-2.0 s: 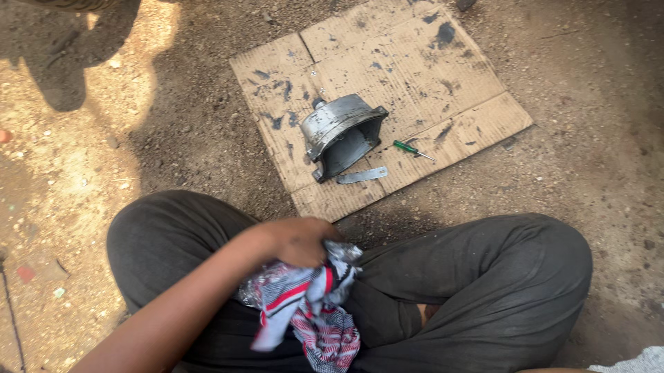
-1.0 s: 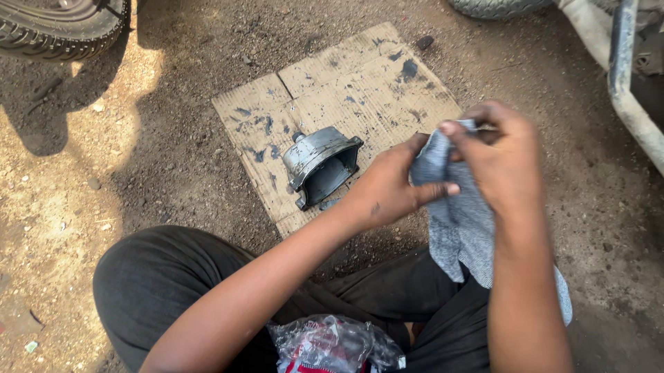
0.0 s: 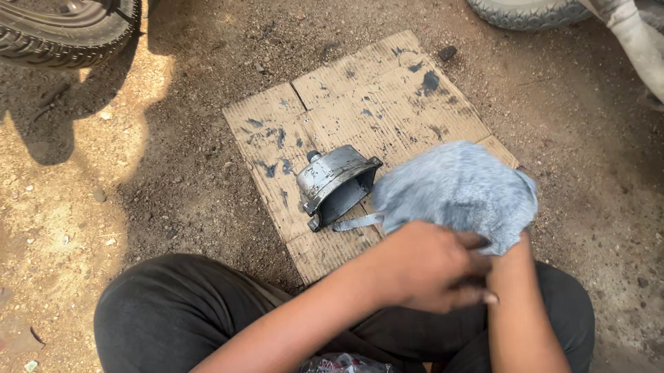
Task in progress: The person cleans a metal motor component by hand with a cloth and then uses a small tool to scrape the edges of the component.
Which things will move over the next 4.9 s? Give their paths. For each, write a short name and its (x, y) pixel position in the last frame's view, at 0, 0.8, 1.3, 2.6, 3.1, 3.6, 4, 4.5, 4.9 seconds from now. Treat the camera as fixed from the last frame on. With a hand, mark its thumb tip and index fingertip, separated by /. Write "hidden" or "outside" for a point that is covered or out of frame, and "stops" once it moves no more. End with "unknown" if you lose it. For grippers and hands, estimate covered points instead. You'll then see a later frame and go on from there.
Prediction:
blue-grey cloth rag: (459, 192) (494, 184) (400, 169) (388, 158) (382, 157) (381, 153) (389, 156) (385, 154) (383, 147)
silver metal engine cover: (337, 185) (347, 140) (349, 149) (343, 163) (341, 172) (338, 175) (341, 177) (336, 177) (340, 181)
left hand: (482, 293)/(479, 258) (349, 190)/(357, 132) (325, 127)/(319, 125) (326, 130)/(324, 133) (329, 136)/(326, 136) (323, 135)/(321, 136) (321, 138)/(317, 128) stops
right hand: (477, 149)/(470, 143) (467, 170)/(474, 162) (382, 165)/(380, 157) (377, 161)/(373, 148) (364, 157)/(366, 145) (361, 169)/(373, 143) (365, 155)/(364, 151) (360, 158)/(367, 147) (342, 136)/(353, 140)

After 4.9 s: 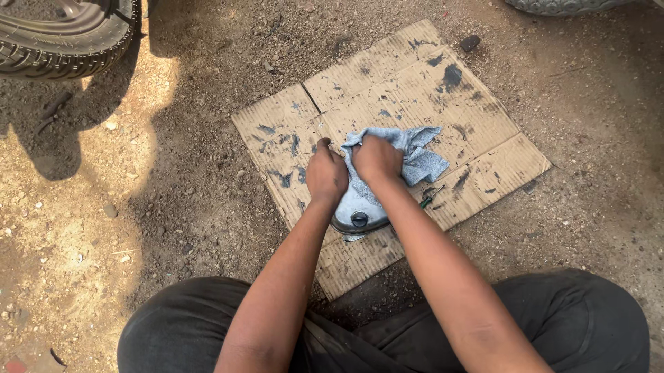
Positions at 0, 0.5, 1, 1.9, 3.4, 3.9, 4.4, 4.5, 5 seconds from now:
blue-grey cloth rag: (399, 155) (395, 154) (386, 152) (405, 172) (440, 167) (415, 168) (452, 180) (468, 196) (447, 229)
silver metal engine cover: (359, 197) (358, 197) (350, 193) (357, 189) (383, 201) stops
left hand: (331, 149)/(326, 141) (329, 149)/(326, 141) (326, 145)/(323, 135) (322, 141)/(317, 132) (457, 181)/(430, 156) (477, 215)/(476, 200) (556, 235)/(539, 171) (493, 174)/(470, 98) (512, 209)/(466, 118)
right hand: (356, 146)/(367, 149) (352, 149)/(360, 146) (358, 184)/(355, 161) (397, 168)/(393, 161) (433, 181)/(424, 155) (429, 184)/(423, 164) (467, 167)/(445, 153) (442, 167)/(426, 153) (457, 178)/(434, 144)

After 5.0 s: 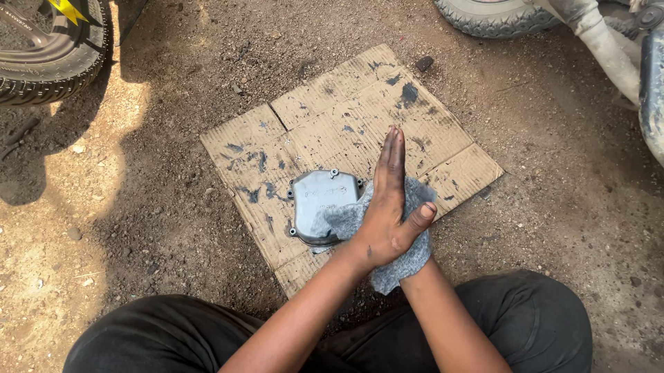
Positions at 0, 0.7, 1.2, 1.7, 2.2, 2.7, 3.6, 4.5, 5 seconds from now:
blue-grey cloth rag: (394, 233) (438, 166) (420, 182) (405, 187) (413, 177) (426, 217) (431, 218) (432, 223) (429, 189)
left hand: (431, 207)/(393, 131) (514, 277)/(464, 207) (367, 148)/(350, 134) (319, 139)/(310, 137) (455, 241)/(462, 215) (317, 150)/(334, 125) (318, 141)/(367, 138) (406, 181)/(387, 141) (395, 178)/(372, 137)
right hand: (397, 186)/(379, 156) (457, 156)/(440, 139) (443, 155)/(421, 144) (435, 158)/(414, 152) (426, 169)/(406, 159) (412, 185)/(409, 164) (391, 218)/(401, 175) (419, 189)/(411, 171) (432, 164)/(412, 144)

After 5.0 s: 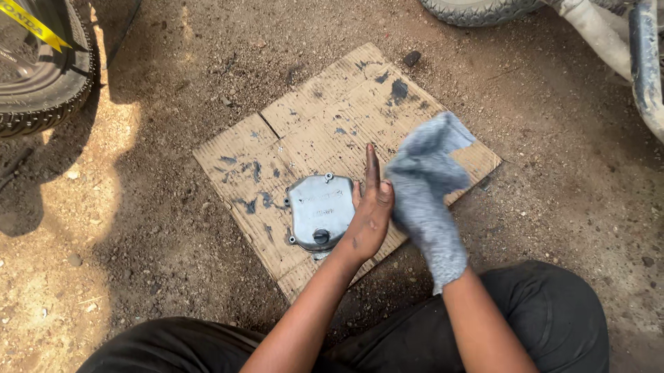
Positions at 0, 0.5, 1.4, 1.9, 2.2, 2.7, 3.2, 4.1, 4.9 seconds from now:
blue-grey cloth rag: (427, 192) (428, 214) (431, 223) (414, 187) (433, 217) (459, 190) (368, 241) (386, 210) (378, 218)
left hand: (389, 185)/(365, 144) (435, 219)/(406, 156) (444, 227)/(414, 158) (387, 224)/(386, 218) (410, 230)/(415, 203) (342, 159)/(403, 147) (337, 164)/(325, 140) (251, 152)/(282, 112) (337, 168)/(328, 122)
right hand: (428, 167)/(408, 147) (419, 172)/(397, 160) (410, 172)/(393, 165) (391, 174)/(380, 165) (409, 177)/(389, 180) (463, 151)/(448, 137) (350, 204)/(339, 187) (407, 162)/(382, 162) (332, 184)/(341, 143)

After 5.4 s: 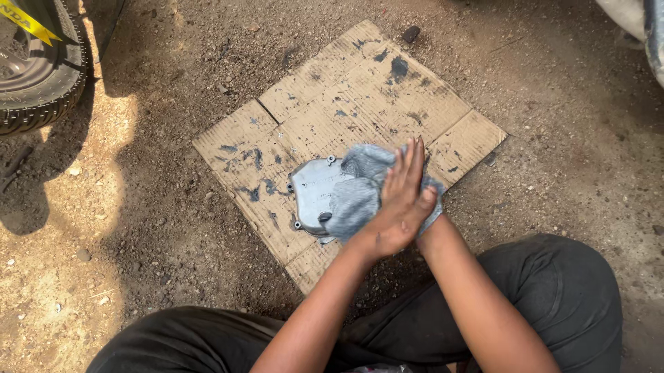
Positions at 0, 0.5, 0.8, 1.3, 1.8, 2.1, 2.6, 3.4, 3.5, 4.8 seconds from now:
blue-grey cloth rag: (371, 192) (436, 169) (363, 181) (375, 181) (371, 185) (361, 165) (369, 194) (343, 192) (344, 190) (341, 254)
left hand: (429, 192)/(411, 138) (330, 154)/(372, 140) (363, 175)/(362, 163) (385, 190)/(376, 175) (261, 144)/(316, 111) (336, 156)/(362, 151) (298, 152)/(286, 114) (276, 149)/(274, 113) (279, 148)/(272, 112) (280, 161)/(261, 142)
right hand: (425, 163)/(409, 142) (406, 166)/(398, 153) (358, 168)/(351, 170) (404, 153)/(381, 149) (407, 173)/(375, 156) (367, 174)/(355, 158) (387, 187)/(362, 178) (346, 185)/(337, 204) (346, 186)/(339, 209) (325, 251)/(325, 250)

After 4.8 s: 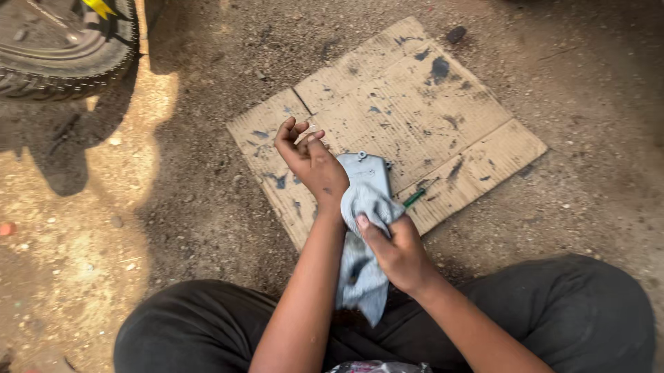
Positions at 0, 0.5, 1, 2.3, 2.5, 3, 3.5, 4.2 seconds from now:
blue-grey cloth rag: (365, 238) (437, 156) (425, 128) (488, 167) (487, 157) (494, 191) (435, 181) (295, 151)
left hand: (313, 139)/(295, 118) (409, 143)/(410, 124) (424, 148)/(431, 128) (452, 169)/(444, 146) (503, 218)/(510, 183) (335, 121)/(407, 89) (413, 148)/(399, 133) (331, 137)/(334, 140)
right hand: (349, 234)/(348, 233) (465, 134)/(446, 121) (431, 162)/(420, 155) (487, 131)/(472, 122) (486, 145)/(476, 140) (488, 139)/(466, 118) (429, 150)/(408, 140) (554, 135)/(474, 82)

